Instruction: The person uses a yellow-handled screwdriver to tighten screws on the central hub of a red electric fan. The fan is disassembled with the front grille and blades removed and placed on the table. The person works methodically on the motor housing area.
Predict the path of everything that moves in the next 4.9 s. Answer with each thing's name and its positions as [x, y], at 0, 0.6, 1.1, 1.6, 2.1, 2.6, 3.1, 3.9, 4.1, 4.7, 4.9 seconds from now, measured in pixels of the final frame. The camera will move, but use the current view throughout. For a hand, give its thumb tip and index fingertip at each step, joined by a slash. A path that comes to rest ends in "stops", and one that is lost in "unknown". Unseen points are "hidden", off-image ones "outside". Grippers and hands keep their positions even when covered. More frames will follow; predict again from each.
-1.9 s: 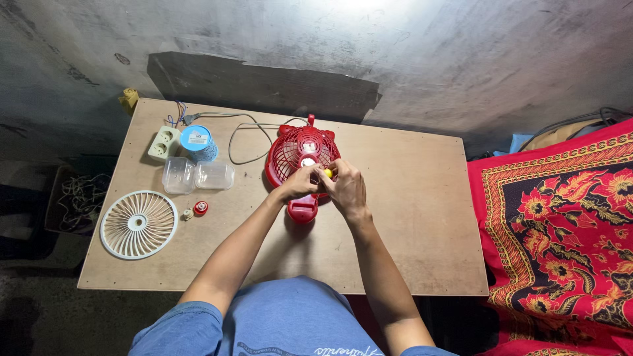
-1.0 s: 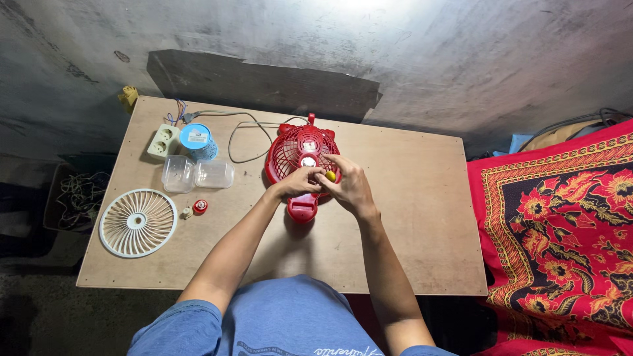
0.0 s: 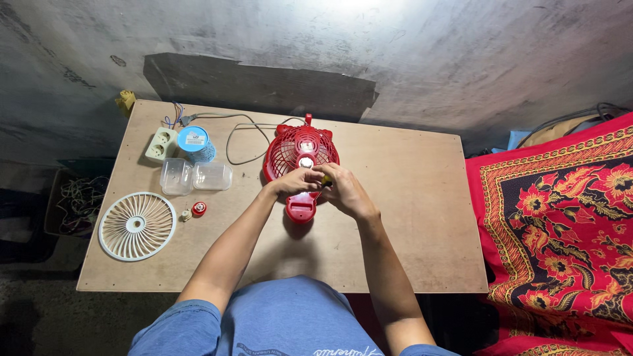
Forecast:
left hand: [318, 190]/[329, 184] [322, 189]/[327, 174] [318, 186]/[329, 184] [327, 187]/[323, 175] [319, 187]/[322, 187] [326, 188]/[323, 176] [315, 190]/[327, 169] [322, 189]/[332, 168] [316, 182]/[329, 166] [327, 190]/[325, 179] [326, 190]/[324, 178]
right hand: [321, 190]/[315, 170] [322, 173]/[332, 171] [327, 181]/[313, 159] [322, 173]/[334, 169] [320, 180]/[315, 173] [320, 173]/[329, 156] [323, 181]/[320, 166] [324, 178]/[323, 165] [325, 178]/[319, 167] [318, 174]/[334, 169] [320, 173]/[330, 169]

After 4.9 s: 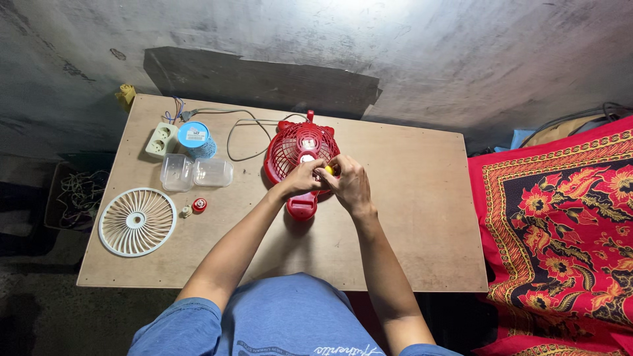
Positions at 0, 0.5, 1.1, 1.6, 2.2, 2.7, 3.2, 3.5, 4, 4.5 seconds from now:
yellow-handled screwdriver: [328, 171] [331, 171] [334, 172] [331, 176] [333, 173] [330, 179] [332, 174] [331, 172] [343, 169] [341, 169]
left hand: [326, 187]/[324, 174] [320, 182]/[330, 172] [327, 190]/[335, 167] [321, 183]/[330, 178] [325, 190]/[331, 171] [323, 189]/[328, 185] [326, 187]/[325, 176] [331, 182]/[323, 172] [324, 194]/[330, 182] [325, 187]/[328, 182]
right hand: [320, 170]/[331, 165] [326, 179]/[320, 156] [327, 171]/[331, 162] [325, 183]/[320, 163] [324, 172]/[330, 166] [325, 184]/[318, 165] [322, 174]/[338, 157] [321, 175]/[335, 165] [337, 171]/[345, 154] [335, 169]/[340, 151]

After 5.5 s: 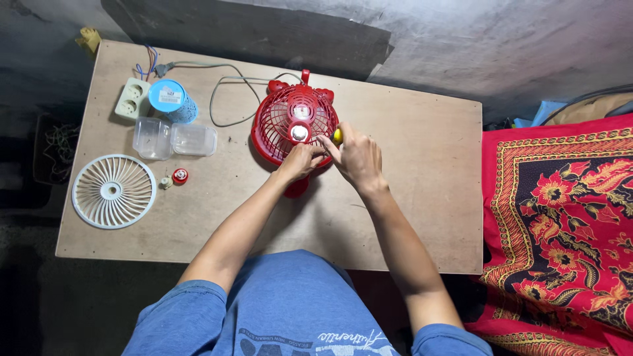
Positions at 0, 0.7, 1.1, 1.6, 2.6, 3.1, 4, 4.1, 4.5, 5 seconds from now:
left hand: [322, 158]/[325, 152] [328, 156]/[337, 143] [328, 150]/[332, 137] [332, 157]/[337, 125] [332, 153]/[337, 130] [325, 147]/[336, 138] [325, 146]/[338, 136] [325, 144]/[335, 137] stops
right hand: [324, 141]/[340, 133] [337, 137]/[336, 135] [326, 132]/[339, 115] [335, 139]/[335, 135] [332, 139]/[338, 130] [339, 150]/[325, 134] [334, 139]/[329, 133] [331, 143]/[324, 129] [322, 133]/[341, 128] [330, 143]/[323, 121]

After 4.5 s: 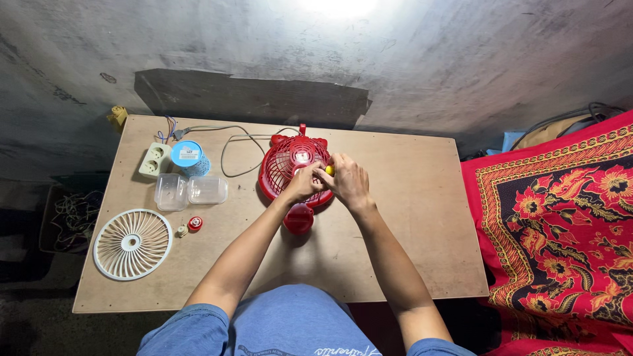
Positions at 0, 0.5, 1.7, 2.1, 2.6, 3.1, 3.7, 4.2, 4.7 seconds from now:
right hand: [317, 171]/[333, 166] [325, 179]/[317, 160] [320, 179]/[322, 159] [320, 169]/[329, 163] [325, 177]/[320, 163] [318, 171]/[331, 164] [324, 176]/[321, 160] [319, 170]/[332, 163] [326, 176]/[322, 163]

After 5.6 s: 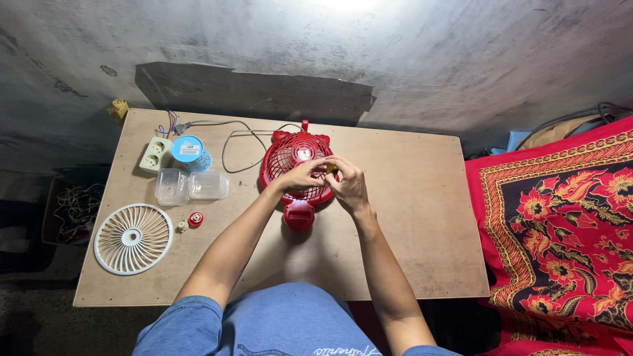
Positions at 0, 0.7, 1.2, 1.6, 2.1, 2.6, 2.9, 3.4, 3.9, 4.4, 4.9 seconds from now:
left hand: [323, 184]/[335, 162] [329, 182]/[324, 168] [321, 179]/[336, 165] [328, 182]/[330, 171] [329, 183]/[332, 156] [325, 182]/[332, 171] [329, 181]/[325, 167] [323, 180]/[333, 171] stops

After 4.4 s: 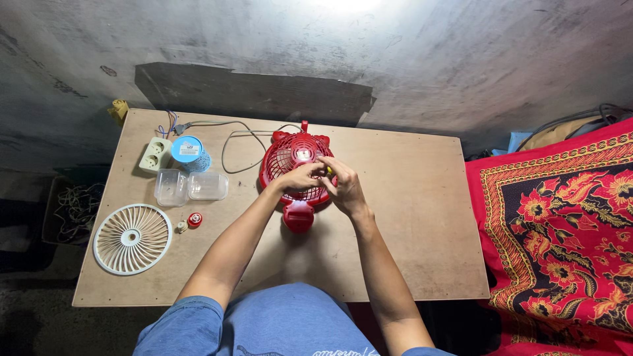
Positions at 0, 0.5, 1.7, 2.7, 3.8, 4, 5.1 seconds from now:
left hand: [324, 184]/[331, 175] [331, 184]/[330, 172] [331, 181]/[326, 169] [328, 184]/[324, 173] [330, 185]/[328, 170] [328, 185]/[334, 160] [325, 184]/[333, 168]
right hand: [323, 178]/[321, 157] [321, 167]/[334, 159] [322, 165]/[337, 162] [321, 166]/[335, 164] [323, 166]/[333, 162] [327, 171]/[325, 159] [326, 174]/[322, 157]

